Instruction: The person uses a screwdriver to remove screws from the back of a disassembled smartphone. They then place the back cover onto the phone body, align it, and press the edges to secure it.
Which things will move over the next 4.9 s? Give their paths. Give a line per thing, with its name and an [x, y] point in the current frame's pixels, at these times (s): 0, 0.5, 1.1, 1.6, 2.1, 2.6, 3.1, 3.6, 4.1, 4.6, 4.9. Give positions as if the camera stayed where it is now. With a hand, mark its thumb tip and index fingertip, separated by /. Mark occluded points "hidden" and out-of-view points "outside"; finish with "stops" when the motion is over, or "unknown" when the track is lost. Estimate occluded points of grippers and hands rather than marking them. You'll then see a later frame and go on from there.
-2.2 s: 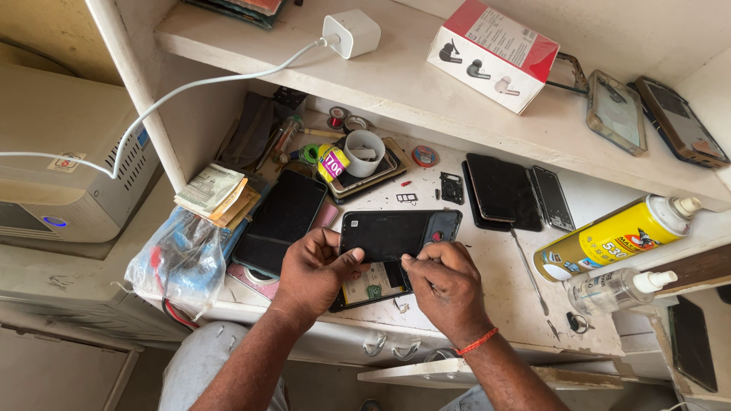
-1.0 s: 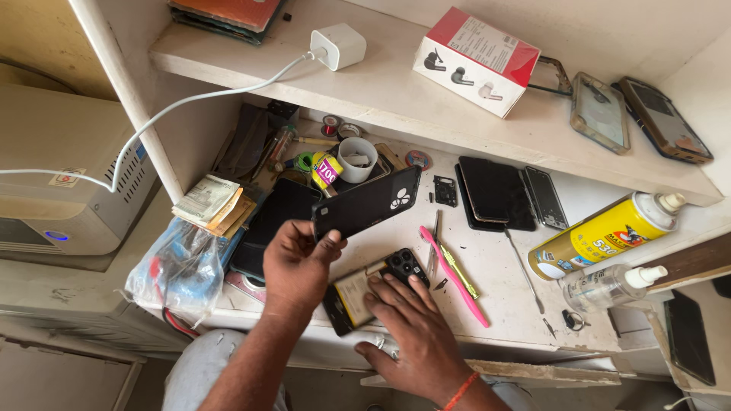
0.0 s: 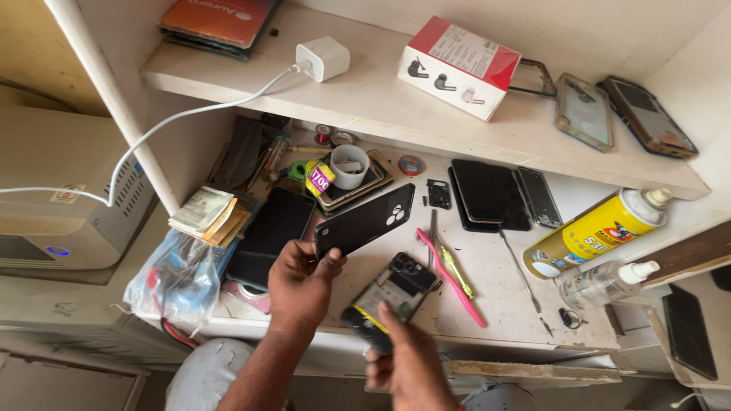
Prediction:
phone back cover, white with cartoon print and black inside: [365, 221] [360, 222] [360, 226] [361, 226] [358, 226] [361, 230] [361, 229] [368, 234] [375, 238] [375, 235] [381, 239]
opened smartphone body with exposed battery: [389, 301] [406, 286] [411, 289] [409, 284] [399, 278] [397, 278] [397, 277] [401, 274] [399, 270] [396, 262] [397, 260]
left hand: [337, 252]/[326, 255] [337, 255]/[329, 259] [340, 262]/[331, 262] [341, 262]/[333, 264] [339, 263]/[331, 264] [339, 266]/[330, 266] [341, 264]/[332, 264] [348, 267]/[337, 269] [354, 277]/[346, 271] [355, 278]/[354, 262] [362, 285]/[363, 265]
right hand: [382, 309]/[373, 329] [399, 303]/[400, 316] [413, 288]/[405, 278] [413, 282]/[404, 277] [405, 279]/[396, 272] [420, 266]/[402, 265] [423, 267]/[404, 264] [429, 264]/[412, 257] [426, 260]/[408, 260] [421, 248]/[409, 257] [416, 246]/[405, 257]

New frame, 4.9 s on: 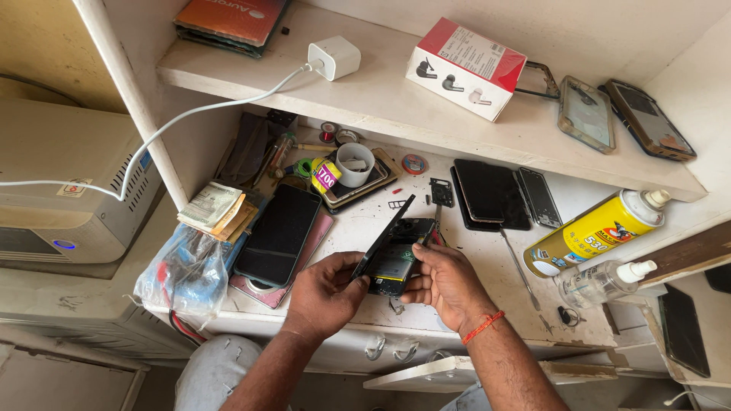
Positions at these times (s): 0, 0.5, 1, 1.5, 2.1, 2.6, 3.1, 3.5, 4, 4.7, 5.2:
phone back cover, white with cartoon print and black inside: [384, 236] [386, 239] [388, 241] [388, 240] [386, 240] [390, 244] [398, 249] [403, 248] [393, 253] [378, 238] [376, 241]
opened smartphone body with exposed battery: [399, 258] [399, 256] [400, 252] [400, 248] [395, 246] [396, 248] [404, 251] [409, 250] [400, 256] [405, 271] [399, 273]
left hand: [364, 282]/[365, 262] [357, 290]/[365, 263] [355, 298]/[365, 264] [366, 290]/[366, 262] [358, 289]/[363, 266] [362, 302]/[372, 272] [379, 263]/[388, 268] [387, 262]/[391, 274] [402, 248]/[389, 282] [403, 251]/[355, 269] [387, 270]/[346, 236]
right hand: [418, 244]/[407, 255] [418, 241]/[408, 249] [412, 235]/[402, 248] [409, 230]/[402, 243] [409, 227]/[393, 243] [395, 251]/[391, 256] [409, 259]/[400, 256] [411, 255]/[402, 256] [415, 259]/[394, 254] [427, 272]/[417, 267] [411, 269]/[416, 266]

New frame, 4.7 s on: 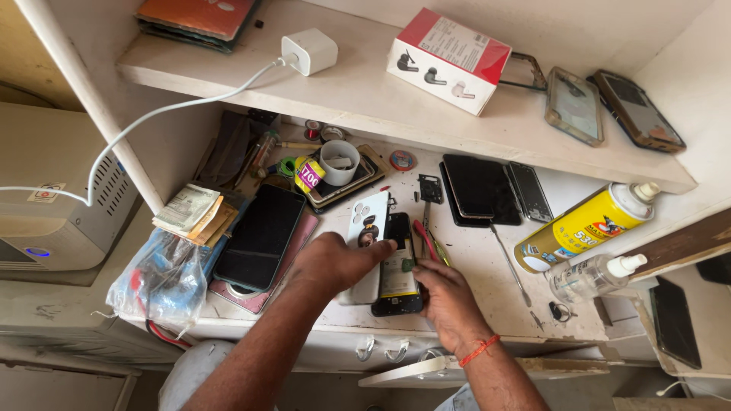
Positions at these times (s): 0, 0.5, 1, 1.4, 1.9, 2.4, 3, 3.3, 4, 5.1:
phone back cover, white with cartoon print and black inside: [365, 237] [363, 240] [333, 248] [337, 258] [328, 245] stops
opened smartphone body with exposed battery: [396, 268] [394, 271] [393, 265] [393, 268] [381, 269] [384, 275] [387, 281] stops
yellow-green precision screwdriver: [442, 251] [442, 251] [442, 251] [442, 251] [442, 251] [455, 253] [469, 257] [452, 234] [422, 221] [412, 221]
left hand: [392, 250]/[345, 269] [377, 269]/[335, 235] [313, 234]/[338, 253] [324, 256]/[307, 235] [391, 329]/[376, 287] [389, 330]/[371, 304] [386, 336]/[371, 277] [381, 340]/[372, 283] [379, 343]/[376, 290] [380, 338]/[378, 288]
right hand: [418, 269]/[408, 264] [402, 267]/[407, 263] [409, 271]/[412, 259] [411, 281]/[416, 265] [399, 282]/[402, 278] [453, 262]/[456, 263] [449, 269]/[456, 262] [449, 253]/[453, 236] [417, 245]/[435, 214] [403, 244]/[402, 214]

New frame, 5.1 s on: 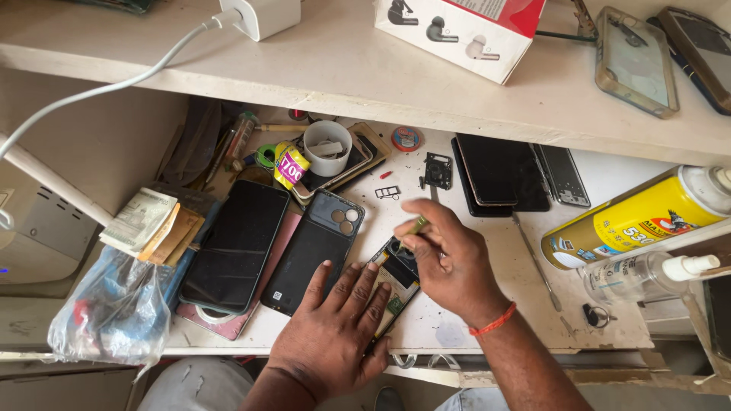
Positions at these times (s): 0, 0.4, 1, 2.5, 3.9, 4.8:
yellow-green precision screwdriver: [413, 231] [406, 227] [405, 224] [418, 223] [428, 228] [498, 206]
right hand: [409, 237]/[407, 203] [396, 225]/[404, 194] [402, 231]/[393, 190] [410, 239]/[420, 190] [429, 232]/[432, 181] [495, 198]/[527, 174]

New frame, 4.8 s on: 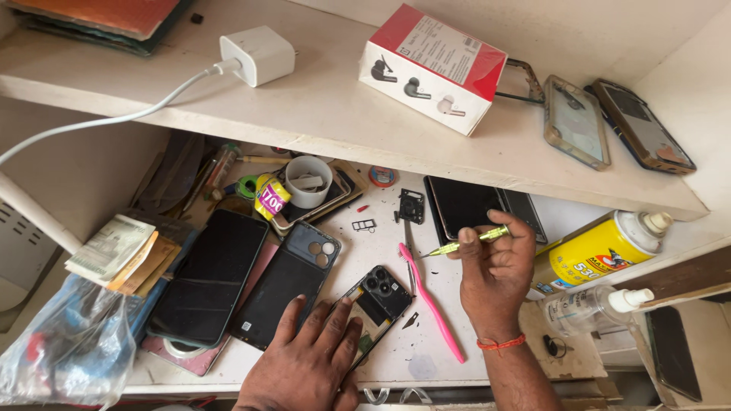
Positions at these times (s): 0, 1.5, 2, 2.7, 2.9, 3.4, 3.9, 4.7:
yellow-green precision screwdriver: [466, 241] [394, 264] [390, 265] [448, 236] [438, 256] [426, 271] [416, 271] [417, 270]
right hand: [464, 233]/[491, 212] [382, 273]/[385, 268] [384, 275]/[382, 267] [468, 221]/[442, 223] [441, 252]/[468, 225] [426, 269]/[462, 240] [416, 269]/[449, 240] [419, 267]/[449, 239]

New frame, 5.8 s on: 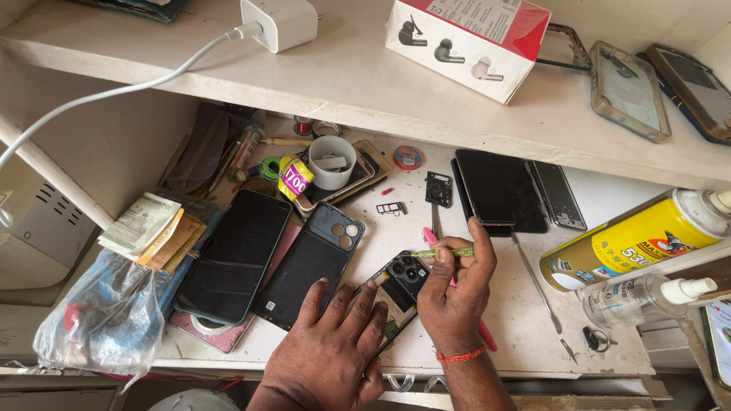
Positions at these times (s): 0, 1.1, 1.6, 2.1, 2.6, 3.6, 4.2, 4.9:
yellow-green precision screwdriver: [441, 253] [428, 246] [415, 234] [412, 227] [412, 223] [409, 226] [416, 226] [419, 227]
right hand: [443, 251]/[473, 221] [430, 242]/[446, 209] [415, 233]/[409, 195] [398, 222]/[406, 198] [392, 223]/[397, 188] [402, 228]/[398, 195] [409, 232]/[407, 200] [412, 233]/[412, 197]

